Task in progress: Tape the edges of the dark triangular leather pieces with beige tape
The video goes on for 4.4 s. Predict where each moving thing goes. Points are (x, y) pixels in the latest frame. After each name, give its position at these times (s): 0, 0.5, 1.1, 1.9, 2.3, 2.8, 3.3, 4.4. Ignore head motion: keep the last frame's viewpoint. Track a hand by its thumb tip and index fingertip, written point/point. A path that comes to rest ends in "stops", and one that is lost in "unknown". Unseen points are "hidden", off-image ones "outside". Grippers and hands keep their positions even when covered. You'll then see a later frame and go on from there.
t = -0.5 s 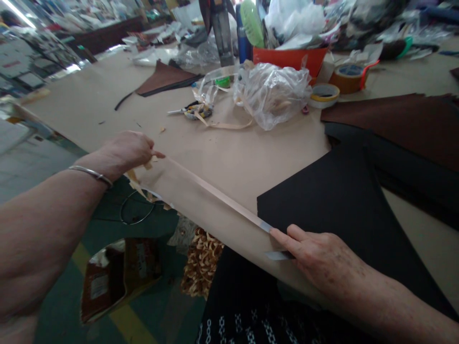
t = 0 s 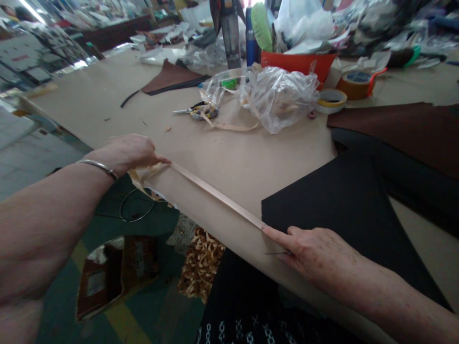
black triangular leather piece: (348, 210) (348, 210) (348, 210) (348, 210) (348, 210) (348, 210) (344, 234) (358, 294)
long beige tape strip: (212, 192) (201, 187) (249, 224) (256, 219) (268, 228) (286, 241) (292, 246) (330, 283)
flat blade knife with yellow handle: (278, 253) (281, 255) (293, 223) (268, 246) (269, 258) (427, 234) (423, 294) outside
left hand: (175, 164)/(148, 160) (152, 153)/(140, 160) (240, 207)/(241, 197) (251, 217)/(248, 219) (266, 236)/(266, 244) (285, 243)/(276, 250) (293, 244)/(283, 248) (324, 282)/(305, 290)
right hand: (291, 252)/(262, 229) (290, 253)/(266, 232) (291, 230)/(288, 236) (267, 238)/(259, 217) (265, 237)/(256, 227) (430, 246)/(411, 247) (428, 316)/(429, 321) outside

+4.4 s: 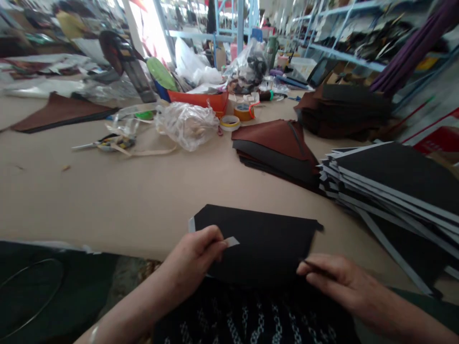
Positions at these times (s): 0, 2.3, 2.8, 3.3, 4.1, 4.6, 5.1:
black triangular leather piece: (258, 244) (241, 250) stops
long beige tape strip: (230, 243) (239, 219) (240, 219) (231, 219) (207, 211) (186, 214) (183, 205)
flat blade knife with yellow handle: (314, 267) (320, 213) (310, 221) (306, 224) (295, 240) (279, 239) (262, 239)
right hand: (303, 277)/(297, 284) (317, 218)/(316, 224) (320, 224)/(313, 225) (311, 226)/(314, 230) (310, 232)/(279, 221) unknown

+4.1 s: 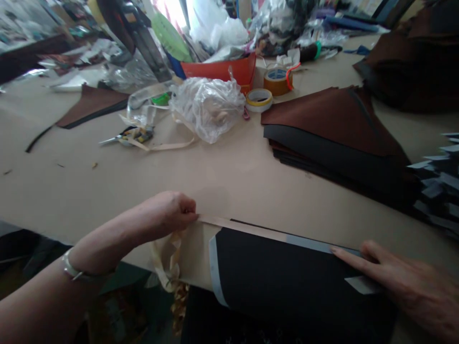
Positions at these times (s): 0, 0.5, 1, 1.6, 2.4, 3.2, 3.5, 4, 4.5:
long beige tape strip: (233, 226) (208, 220) (204, 218) (195, 217) (172, 214) (129, 202) (117, 223) (152, 259) (162, 256)
flat blade knife with yellow handle: (364, 285) (338, 282) (312, 280) (268, 265) (266, 263) (265, 262) stops
left hand: (193, 217)/(182, 227) (164, 211)/(154, 219) (170, 207)/(143, 218) (168, 207)/(135, 215) (121, 198)/(112, 206) (220, 227)/(217, 227) (218, 222)/(212, 228) (217, 225)/(210, 232) (219, 224)/(212, 234)

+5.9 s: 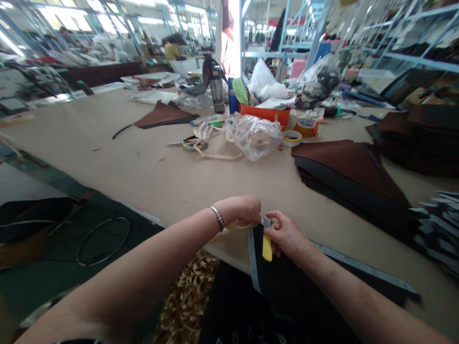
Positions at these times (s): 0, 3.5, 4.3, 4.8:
black and brown triangular leather piece: (348, 164) (338, 152) (407, 125) (318, 225)
long beige tape strip: (240, 226) (221, 195) (225, 196) (225, 194)
flat blade knife with yellow handle: (267, 239) hidden hidden (316, 154)
left hand: (260, 225)/(251, 225) (222, 198)/(220, 201) (226, 198)/(223, 204) (227, 198)/(224, 202)
right hand: (264, 232)/(262, 218) (357, 183)/(359, 178) outside (331, 154)/(328, 152)

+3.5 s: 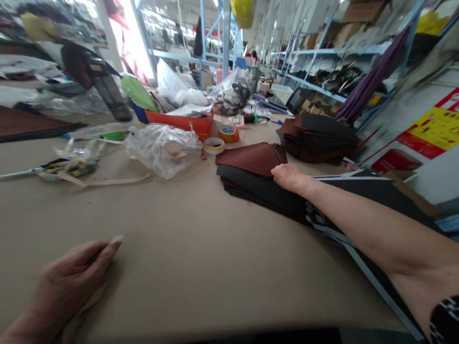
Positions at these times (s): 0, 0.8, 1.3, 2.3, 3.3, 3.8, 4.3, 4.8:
black and brown triangular leather piece: (255, 158) (275, 137) (237, 241) (230, 274) stops
long beige tape strip: (115, 243) (113, 246) (114, 242) outside outside outside outside outside
flat blade knife with yellow handle: hidden hidden (223, 167) (183, 314) outside outside (160, 284) outside
left hand: (113, 248)/(115, 251) (114, 249)/(114, 258) (115, 249)/(116, 254) outside outside outside outside outside
right hand: (272, 183)/(273, 177) (309, 70)/(316, 69) (235, 165)/(233, 164) outside/(147, 337) outside outside (164, 299)/(177, 289) outside

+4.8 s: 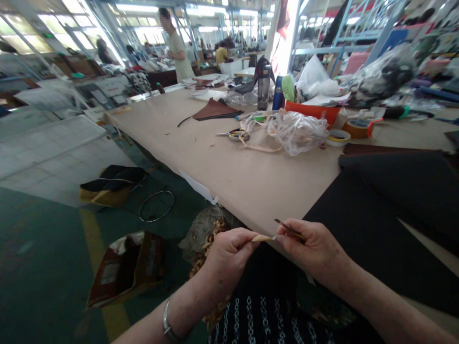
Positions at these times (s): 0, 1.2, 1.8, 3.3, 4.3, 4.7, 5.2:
long beige tape strip: (263, 238) (264, 242) (282, 238) (302, 247) (320, 245) (323, 251) (323, 260)
flat blade knife with yellow handle: (288, 228) (291, 215) (312, 228) (323, 243) (325, 263) (331, 285) (328, 290)
left hand: (259, 242)/(267, 246) (276, 250)/(273, 231) (278, 242)/(275, 256) (306, 261)/(312, 254) (319, 246)/(325, 237) (329, 257)/(328, 241) (334, 264)/(320, 263)
right hand: (278, 240)/(279, 246) (281, 230)/(287, 240) (303, 238)/(292, 219) (318, 255)/(337, 266) (336, 254)/(334, 264) (337, 267)/(328, 264) (336, 272)/(325, 270)

